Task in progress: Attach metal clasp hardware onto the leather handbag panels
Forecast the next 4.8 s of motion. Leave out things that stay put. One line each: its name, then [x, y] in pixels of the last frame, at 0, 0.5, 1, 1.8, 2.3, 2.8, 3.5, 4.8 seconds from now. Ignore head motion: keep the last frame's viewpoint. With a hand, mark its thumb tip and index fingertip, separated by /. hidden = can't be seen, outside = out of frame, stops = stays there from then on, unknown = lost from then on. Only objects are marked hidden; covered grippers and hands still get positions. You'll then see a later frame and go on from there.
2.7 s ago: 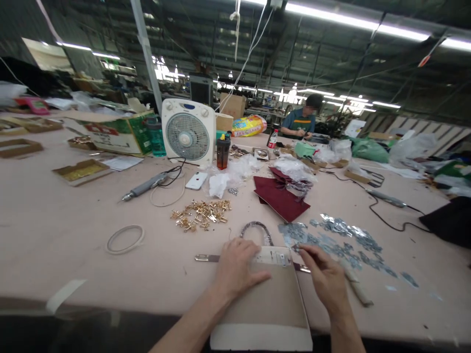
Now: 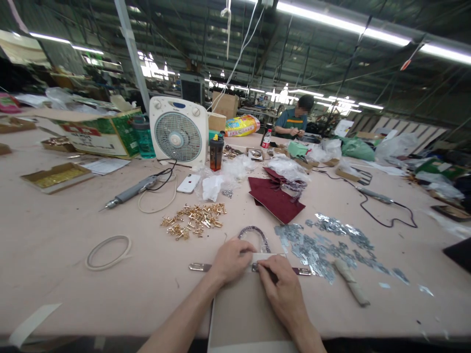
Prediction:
beige handbag panel with handle and straps: [252, 306] [251, 306] [257, 294] [259, 299] [256, 311] [252, 311] [251, 311] [257, 311]
narrow slotted metal plate: hidden hidden hidden hidden [293, 237] [242, 256] [233, 262] [230, 263]
left hand: [250, 254]/[257, 255] [252, 263]/[258, 253] [255, 261]/[261, 261] [239, 243]/[247, 243] [229, 274]/[232, 257] [231, 277]/[232, 270] [235, 285]/[235, 262] [233, 280]/[234, 257]
right hand: [262, 266]/[257, 268] [264, 265]/[255, 264] [272, 268]/[264, 260] [287, 247]/[285, 247] [292, 244]/[291, 238] [242, 253]/[240, 251] [236, 261]/[232, 260] [273, 256]/[273, 245]

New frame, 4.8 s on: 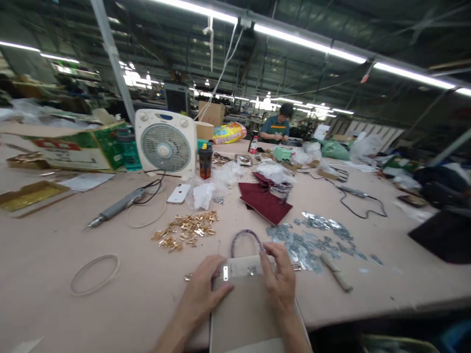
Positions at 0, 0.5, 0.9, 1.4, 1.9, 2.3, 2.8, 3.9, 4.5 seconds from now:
beige handbag panel with handle and straps: [254, 309] [263, 306] [256, 305] [254, 304] stops
tape-wrapped pressing tool: [336, 273] [332, 264] [325, 260] [301, 267] [296, 270] [287, 272] [280, 257] [281, 255] [289, 258]
left hand: [230, 284]/[230, 261] [250, 286]/[258, 270] [282, 294]/[283, 272] [281, 287]/[280, 271] [282, 287]/[280, 273] [280, 282]/[279, 273] [280, 282]/[274, 255] [282, 282]/[273, 256] [284, 285]/[272, 254]
right hand: [265, 255]/[265, 245] [327, 260]/[335, 255] [339, 253]/[330, 247] [315, 253]/[308, 261] [308, 257]/[300, 269] [291, 260]/[284, 272] [279, 236]/[275, 251] [281, 233]/[278, 249] [293, 240]/[289, 255]

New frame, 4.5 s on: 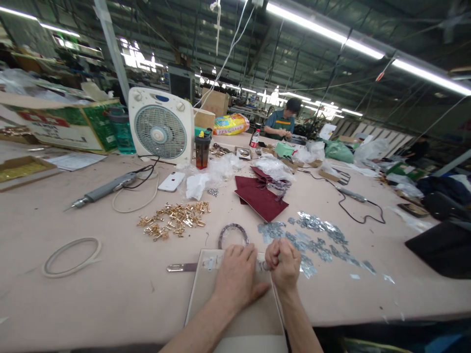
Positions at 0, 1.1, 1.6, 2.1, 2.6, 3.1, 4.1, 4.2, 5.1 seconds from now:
tape-wrapped pressing tool: [277, 259] [258, 268] [253, 274] [248, 269] [245, 254] [244, 246] [245, 255] stops
left hand: [269, 286]/[260, 253] [236, 261]/[243, 254] [233, 265]/[242, 253] [233, 261]/[240, 253] [237, 263]/[240, 260] [245, 282]/[241, 255] [246, 276]/[241, 255] stops
right hand: [283, 240]/[277, 256] [279, 251]/[265, 265] [272, 260]/[257, 274] [258, 257]/[244, 267] [247, 236]/[237, 250] [255, 219]/[247, 232] [252, 235]/[244, 251] [248, 234]/[242, 251] [252, 238]/[245, 254]

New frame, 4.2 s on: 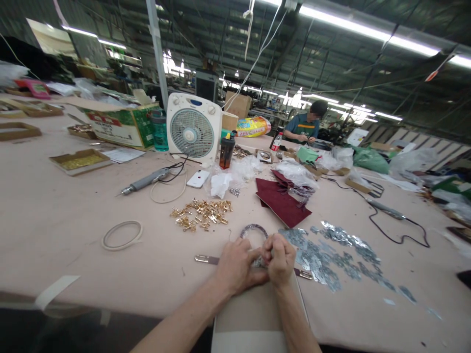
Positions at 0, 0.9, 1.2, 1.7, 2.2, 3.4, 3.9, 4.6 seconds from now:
tape-wrapped pressing tool: [272, 255] [275, 257] [270, 265] [262, 264] [275, 254] [264, 256] [260, 256] [271, 259]
left hand: [269, 276]/[264, 257] [269, 277]/[263, 256] [266, 280]/[263, 254] [261, 263]/[257, 262] [269, 279]/[261, 257] [267, 274]/[257, 261] [266, 273]/[256, 262] [264, 280]/[260, 251]
right hand: [276, 236]/[269, 252] [280, 240]/[272, 256] [285, 255]/[275, 269] [265, 249]/[256, 264] [286, 234]/[276, 246] [264, 239]/[261, 259] [260, 239]/[257, 260] [285, 240]/[277, 256]

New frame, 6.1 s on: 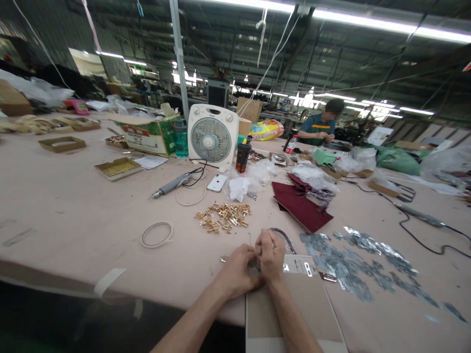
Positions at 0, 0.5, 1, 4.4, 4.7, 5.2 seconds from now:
tape-wrapped pressing tool: [265, 252] [263, 248] [272, 254] hidden [392, 305] [392, 305]
strip of masking tape: [109, 280] [109, 280] [109, 280] [188, 293] [237, 305] [253, 305]
left hand: [262, 279]/[267, 263] [269, 282]/[265, 260] [268, 282]/[264, 265] [185, 293]/[189, 300] [235, 298]/[241, 298] [250, 305]/[259, 309]
right hand: [264, 233]/[261, 248] [265, 225]/[259, 241] [274, 238]/[267, 255] [268, 293]/[268, 283] [254, 311]/[250, 283] [261, 308]/[253, 306]

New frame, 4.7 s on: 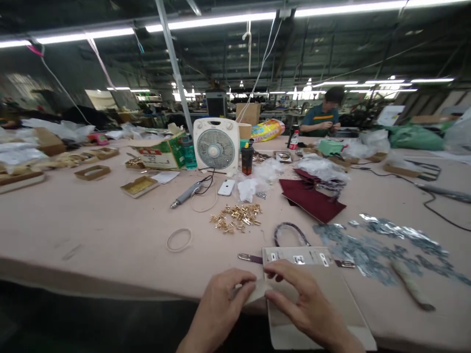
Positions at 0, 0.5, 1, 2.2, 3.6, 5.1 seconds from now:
strip of masking tape: [255, 290] [269, 290] [281, 300] [280, 279] [281, 289] [277, 289]
left hand: [252, 284]/[258, 284] [266, 288]/[275, 292] [276, 292]/[284, 308] [278, 274]/[279, 282] [280, 288]/[275, 264] [277, 281]/[278, 290]
right hand: [270, 292]/[264, 270] [277, 290]/[269, 290] [288, 294]/[284, 300] [343, 306]/[336, 306] [323, 247]/[320, 242] [302, 327]/[299, 333]

